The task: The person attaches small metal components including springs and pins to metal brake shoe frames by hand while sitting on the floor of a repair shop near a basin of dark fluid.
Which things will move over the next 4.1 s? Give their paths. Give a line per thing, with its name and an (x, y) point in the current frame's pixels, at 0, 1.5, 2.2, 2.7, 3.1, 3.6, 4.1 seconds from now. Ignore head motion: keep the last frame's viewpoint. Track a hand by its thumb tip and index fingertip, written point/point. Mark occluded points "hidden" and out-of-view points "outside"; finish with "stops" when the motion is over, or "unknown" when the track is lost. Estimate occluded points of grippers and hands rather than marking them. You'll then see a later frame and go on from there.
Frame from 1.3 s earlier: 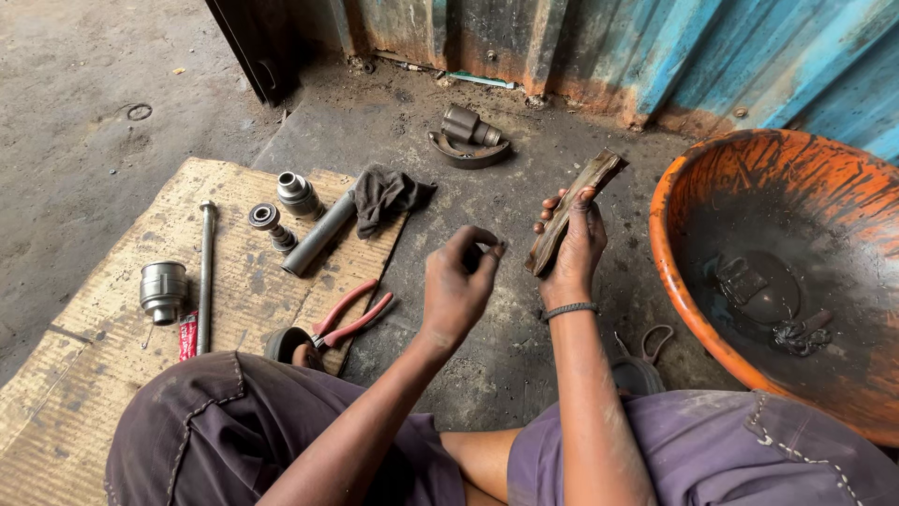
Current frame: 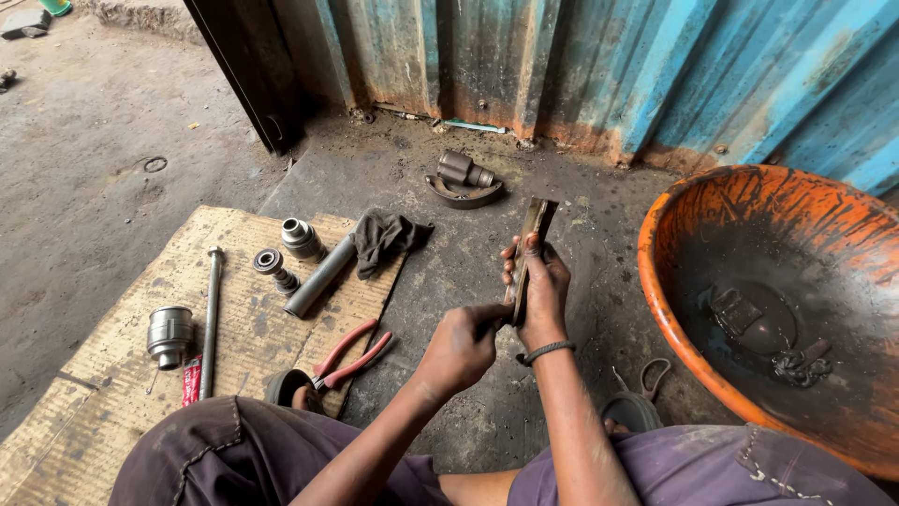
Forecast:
curved metal brake shoe: (531, 257) (526, 256) (562, 247) (532, 251) (524, 255) (511, 262) (517, 258)
small dark piece of sandpaper: (506, 312) (475, 300) (472, 306) (489, 301) (496, 313) (480, 306) (483, 304)
left hand: (492, 325)/(511, 308) (463, 307)/(477, 296) (469, 313)/(481, 304) (491, 306)/(494, 293) (500, 302)/(501, 312) (486, 310)/(482, 309) (480, 312)/(487, 306)
right hand: (528, 235)/(514, 238) (532, 234)/(517, 238) (566, 228)/(550, 229) (539, 226)/(524, 233) (520, 232)/(511, 237) (506, 239)/(502, 241) (513, 237)/(512, 239)

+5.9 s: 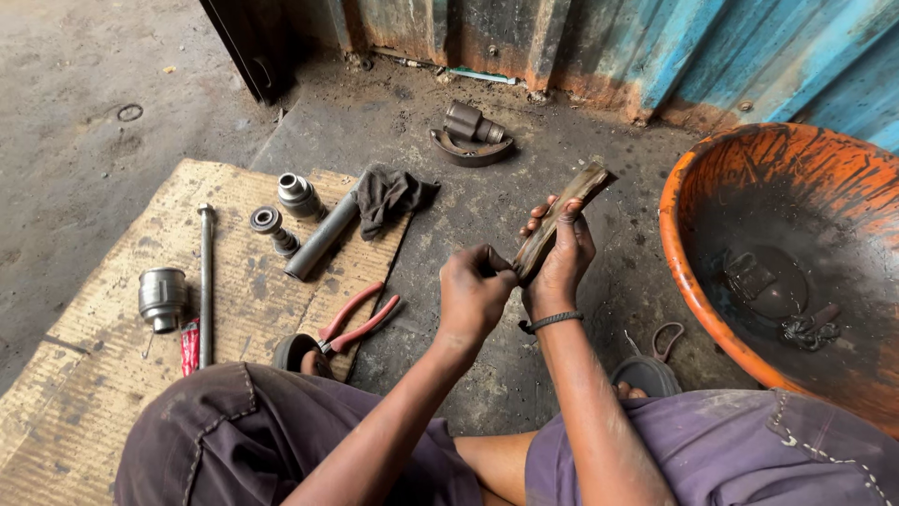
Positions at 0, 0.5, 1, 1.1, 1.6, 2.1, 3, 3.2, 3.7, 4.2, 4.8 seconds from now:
curved metal brake shoe: (559, 221) (546, 220) (531, 225) (541, 222) (531, 225) (543, 203) (558, 194) (560, 198) (532, 191) (528, 206) (525, 215)
small dark piece of sandpaper: (506, 270) (507, 267) (497, 269) (502, 272) (501, 256) (497, 224) hidden hidden hidden (510, 251) (515, 271)
left hand: (509, 272)/(506, 273) (505, 268)/(503, 270) (496, 270)/(496, 272) (501, 275)/(498, 277) (498, 260)/(494, 263) (490, 229)/(487, 228) (539, 297)/(533, 254) (541, 302)/(539, 280) (520, 275)/(515, 257) (508, 262)/(519, 245) (516, 264)/(504, 266)
right hand: (577, 200)/(551, 200) (548, 204)/(537, 203) (537, 205)/(521, 212) (546, 202)/(531, 207) (532, 208)/(515, 212) (569, 188)/(526, 195) (582, 190)/(543, 192) (589, 195)/(543, 193) (547, 191)/(512, 203) (539, 187)/(513, 189) (532, 194)/(507, 193)

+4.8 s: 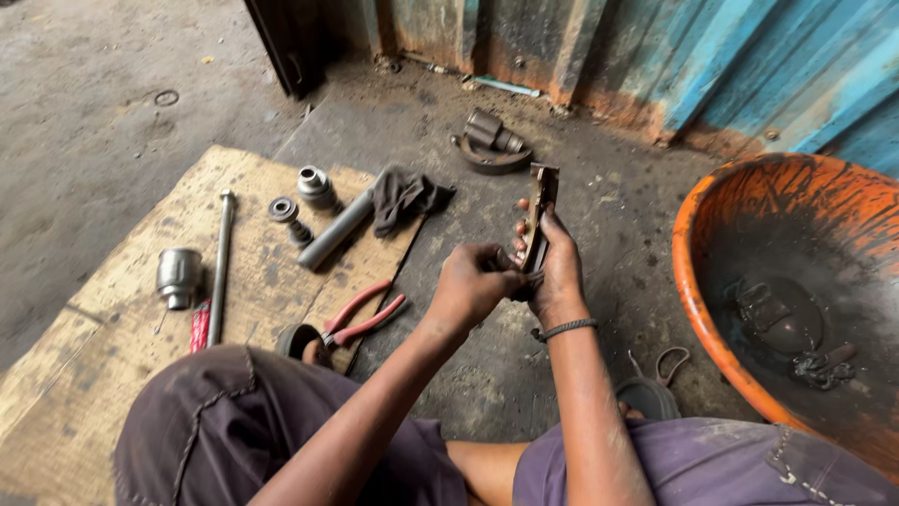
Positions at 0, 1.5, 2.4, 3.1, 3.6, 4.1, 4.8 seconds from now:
curved metal brake shoe: (538, 229) (525, 243) (538, 242) stops
small dark piece of sandpaper: (523, 282) (522, 263) (530, 280) (524, 289) (500, 279) (518, 281) (502, 276)
left hand: (524, 276)/(512, 277) (523, 264)/(516, 268) (519, 279)/(516, 274) (526, 285)/(520, 287) (505, 271)/(502, 287) (521, 278)/(516, 292) (507, 272)/(497, 287)
right hand: (546, 208)/(522, 205) (537, 209)/(507, 205) (539, 216)/(514, 209) (535, 221)/(510, 217) (540, 226)/(516, 213) (538, 220)/(516, 215) (541, 219)/(518, 212)

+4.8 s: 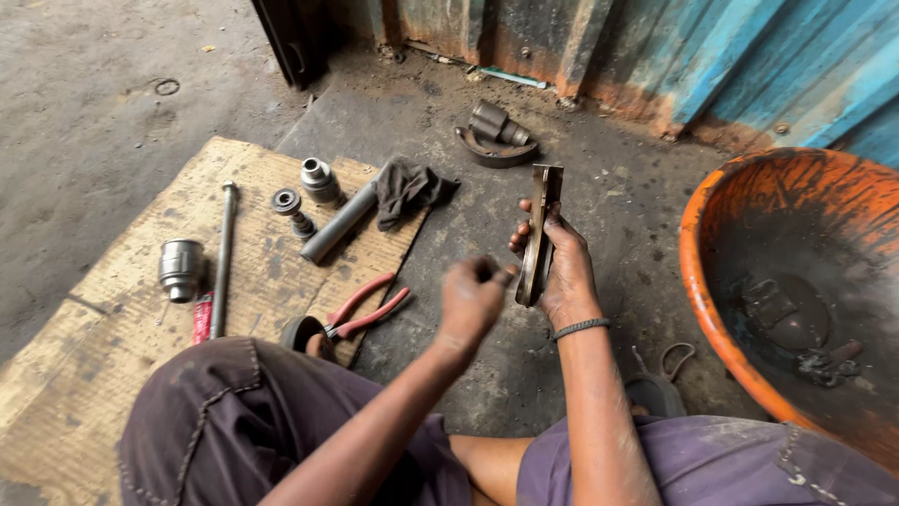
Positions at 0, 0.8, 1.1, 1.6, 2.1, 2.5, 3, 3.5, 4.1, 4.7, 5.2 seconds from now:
curved metal brake shoe: (539, 233) (516, 245) (512, 246) (500, 253) (505, 254) (492, 257) (525, 250) (534, 247) (542, 246) (544, 253) (534, 290)
small dark piece of sandpaper: (507, 271) hidden hidden hidden hidden hidden (494, 240) (492, 247) (490, 254) hidden hidden
left hand: (512, 268)/(501, 282) (497, 238)/(487, 226) (500, 235)/(483, 226) (492, 226)/(472, 203) (496, 253)/(482, 251) (490, 243)/(478, 242) (495, 237)/(486, 240) (512, 276)/(500, 279) (493, 248)/(482, 256) (474, 294)/(473, 282) (486, 276)/(494, 246)
right hand: (547, 214)/(524, 207) (521, 239)/(509, 240) (514, 238)/(502, 243) (503, 252)/(488, 257) (510, 251)/(496, 250) (500, 250)/(487, 254) (538, 228)/(515, 231) (542, 231)/(520, 222) (551, 223)/(548, 208) (558, 247)/(563, 231) (559, 242)/(551, 264)

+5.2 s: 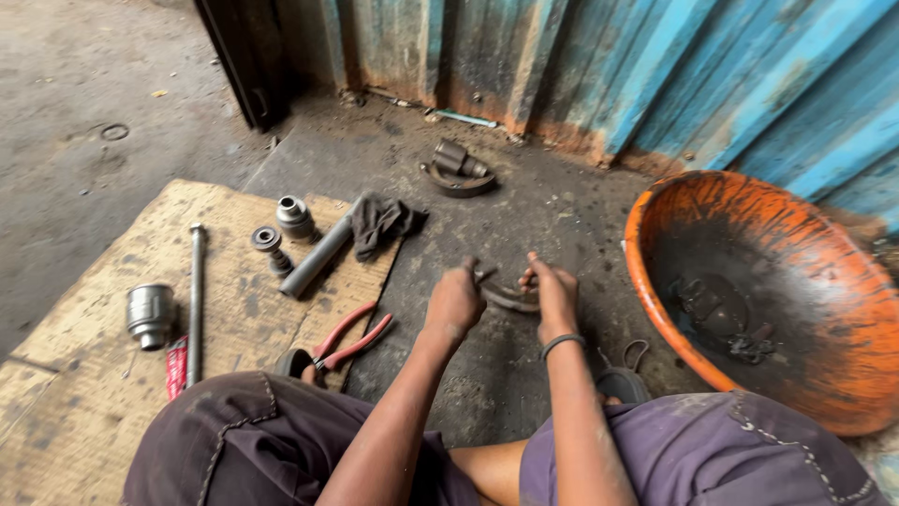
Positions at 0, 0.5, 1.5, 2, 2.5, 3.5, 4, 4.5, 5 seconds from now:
left hand: (471, 291)/(475, 265) (495, 316)/(503, 291) (475, 290)/(479, 262) (483, 300)/(492, 273) (483, 297)/(498, 279) (477, 301)/(485, 278) (491, 311)/(494, 282) (479, 294)/(487, 269) (505, 314)/(497, 279)
right hand: (532, 256)/(527, 275) (542, 261)/(536, 263) (530, 255)/(527, 266) (531, 248)/(530, 264) (541, 245)/(534, 261) (544, 240)/(535, 261) (548, 246)/(537, 258) (542, 249)/(530, 262) (537, 244)/(529, 255)

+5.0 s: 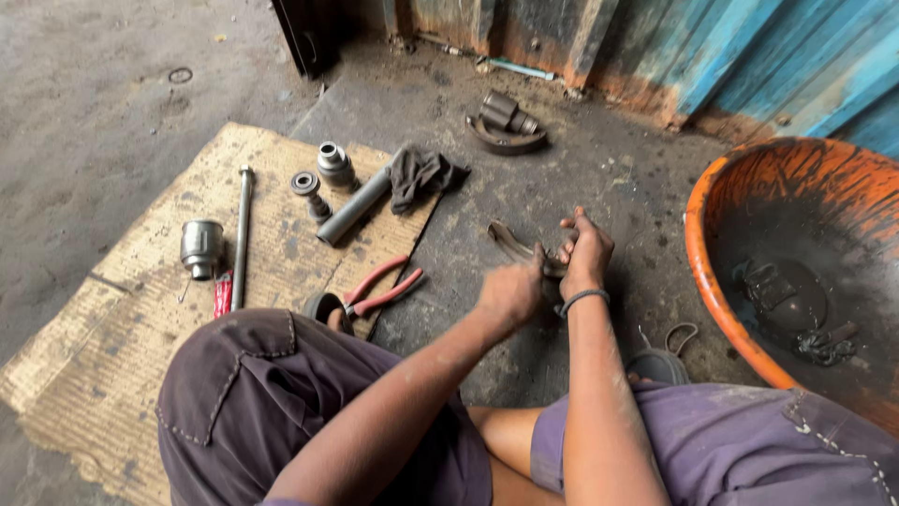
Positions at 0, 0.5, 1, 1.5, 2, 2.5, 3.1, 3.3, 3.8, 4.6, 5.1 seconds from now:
curved metal brake shoe: (537, 259) (539, 263) (538, 259) (538, 260) (541, 261) (552, 273) stops
left hand: (536, 284)/(532, 246) (512, 272)/(517, 235) (528, 279)/(533, 259) (511, 269)/(524, 240) (519, 277)/(527, 240) (509, 258)/(531, 232) (506, 278)/(515, 243) (526, 290)/(548, 255) (473, 243)/(475, 238) (519, 272)/(535, 234) (520, 267)/(535, 240)
right hand: (580, 211)/(569, 222) (572, 213)/(565, 226) (579, 211)/(569, 225) (581, 213)/(566, 226) (601, 213)/(573, 230) (610, 211)/(577, 231) (631, 214)/(600, 229) (619, 217)/(591, 234) (609, 212)/(590, 231) (599, 214)/(585, 224) (594, 216)/(578, 228)

